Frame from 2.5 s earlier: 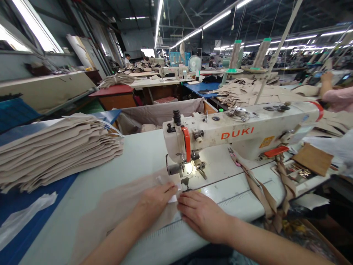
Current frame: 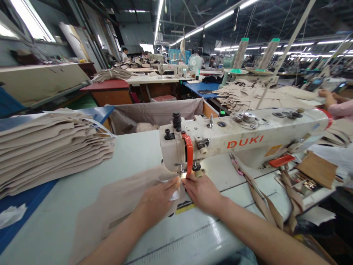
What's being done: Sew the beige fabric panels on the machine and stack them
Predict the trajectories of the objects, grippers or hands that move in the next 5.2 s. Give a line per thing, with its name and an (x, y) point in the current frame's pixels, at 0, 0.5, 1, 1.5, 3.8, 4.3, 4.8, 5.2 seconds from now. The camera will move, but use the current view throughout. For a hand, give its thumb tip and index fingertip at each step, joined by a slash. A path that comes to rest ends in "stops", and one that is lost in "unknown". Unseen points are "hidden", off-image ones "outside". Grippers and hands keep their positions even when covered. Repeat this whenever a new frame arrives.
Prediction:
beige fabric panel: (128, 204) (130, 202) (127, 197) (109, 243) hidden hidden hidden hidden
white satin label: (174, 195) (175, 196) (171, 185) (149, 211) hidden hidden hidden hidden
left hand: (169, 195)/(180, 184) (170, 195)/(180, 183) (168, 187)/(176, 177) (111, 250)/(115, 219) unknown
right hand: (184, 185)/(183, 186) (185, 187)/(185, 190) (185, 188)/(185, 190) (186, 197)/(182, 198) unknown

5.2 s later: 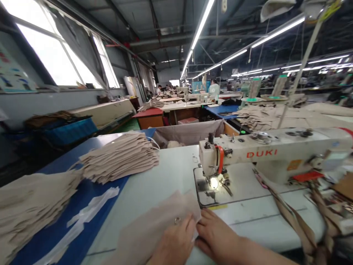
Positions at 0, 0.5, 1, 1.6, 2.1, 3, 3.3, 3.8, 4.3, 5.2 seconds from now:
beige fabric panel: (154, 228) (167, 214) (171, 213) (169, 214) (166, 215) (167, 210) (168, 208) (169, 208) (170, 206) (169, 211)
white satin label: (118, 199) (197, 223) (202, 224) (206, 226) (206, 211) (201, 192) (205, 197) (197, 194) stops
left hand: (185, 235)/(194, 224) (200, 224)/(201, 213) (208, 223)/(206, 194) (207, 219)/(213, 197) (200, 219)/(206, 212) (198, 195)/(203, 195) (199, 200)/(205, 201) (201, 198)/(206, 201) (201, 198)/(207, 200) (202, 202)/(208, 200)
right hand: (196, 245)/(189, 234) (216, 222)/(208, 221) (201, 221)/(202, 222) (205, 227)/(207, 223) (203, 209)/(208, 209) (209, 228)/(202, 213) (210, 228)/(204, 214) (211, 228)/(204, 214) (211, 227)/(204, 213) (212, 202)/(208, 199)

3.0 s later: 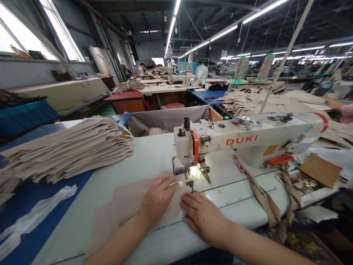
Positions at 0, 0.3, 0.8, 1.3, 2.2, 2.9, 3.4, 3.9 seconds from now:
beige fabric panel: (135, 210) (137, 208) (138, 208) (139, 205) (138, 210) (146, 194) (149, 189) (148, 190)
white satin label: (177, 185) (182, 189) (173, 187) (173, 186) (173, 187) (180, 173) hidden hidden
left hand: (173, 189)/(179, 188) (175, 193)/(182, 193) (177, 191)/(182, 193) (178, 191)/(184, 192) (178, 195)/(185, 192) (184, 185)/(189, 181) (184, 182)/(190, 177) (185, 180)/(190, 176)
right hand: (183, 221)/(178, 206) (184, 222)/(179, 207) (185, 221)/(179, 207) (185, 221)/(179, 206) (189, 193)/(185, 191) (192, 181)/(190, 182) stops

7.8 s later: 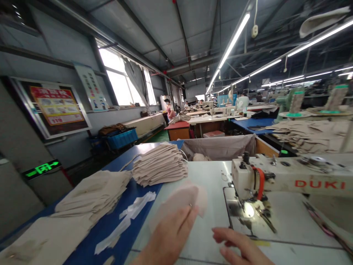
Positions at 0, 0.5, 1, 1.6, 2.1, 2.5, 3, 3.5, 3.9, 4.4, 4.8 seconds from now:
beige fabric panel: (179, 205) (198, 247) (200, 239) (198, 237) (196, 233) (196, 227) (198, 230) (196, 222) stops
white satin label: hidden hidden hidden (147, 198) (164, 196) (228, 240) (235, 229) (234, 222) (238, 222) stops
left hand: (185, 227)/(198, 208) outside/(238, 264) (207, 240)/(208, 219) (144, 202)/(146, 206) (161, 201)/(163, 199) (215, 247)/(224, 239) (230, 234)/(236, 234) (231, 222)/(236, 225) (233, 222)/(240, 226) stops
right hand: (222, 247)/(214, 230) (237, 240)/(232, 216) (234, 251)/(223, 235) (233, 255)/(224, 239) (231, 248)/(222, 241) (226, 231)/(225, 238) (239, 229)/(237, 234) (246, 261)/(237, 243) stops

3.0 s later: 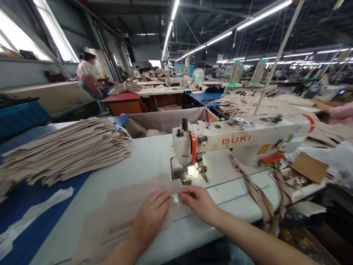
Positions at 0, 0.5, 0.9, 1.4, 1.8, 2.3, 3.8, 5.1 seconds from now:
beige fabric panel: (130, 217) (131, 208) (133, 208) (134, 206) (135, 207) (134, 209) (146, 194) (131, 212)
white satin label: (174, 198) (175, 191) (180, 189) (181, 190) (181, 190) (181, 188) (177, 174) (162, 192)
left hand: (168, 205)/(175, 201) (173, 192)/(178, 192) (175, 191)/(182, 192) (176, 190)/(181, 190) (175, 190)/(181, 190) (174, 195)/(181, 190) (184, 183)/(188, 175) (144, 240)/(137, 202)
right hand: (178, 196)/(177, 200) (182, 219)/(177, 207) (183, 217)/(178, 207) (182, 218)/(178, 206) (182, 219)/(178, 207) (186, 195)/(182, 193) (190, 178)/(189, 180) (192, 182)/(189, 185)

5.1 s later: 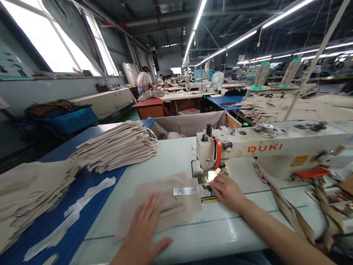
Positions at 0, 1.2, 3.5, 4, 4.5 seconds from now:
beige fabric panel: (160, 205) (108, 134) hidden hidden hidden
beige fabric panel: (30, 188) (30, 188) (158, 223) (161, 223) (165, 221)
left hand: (170, 233)/(165, 197) (90, 156)/(83, 145) (101, 192)/(108, 189) (104, 192)/(111, 194) (104, 191)/(110, 194)

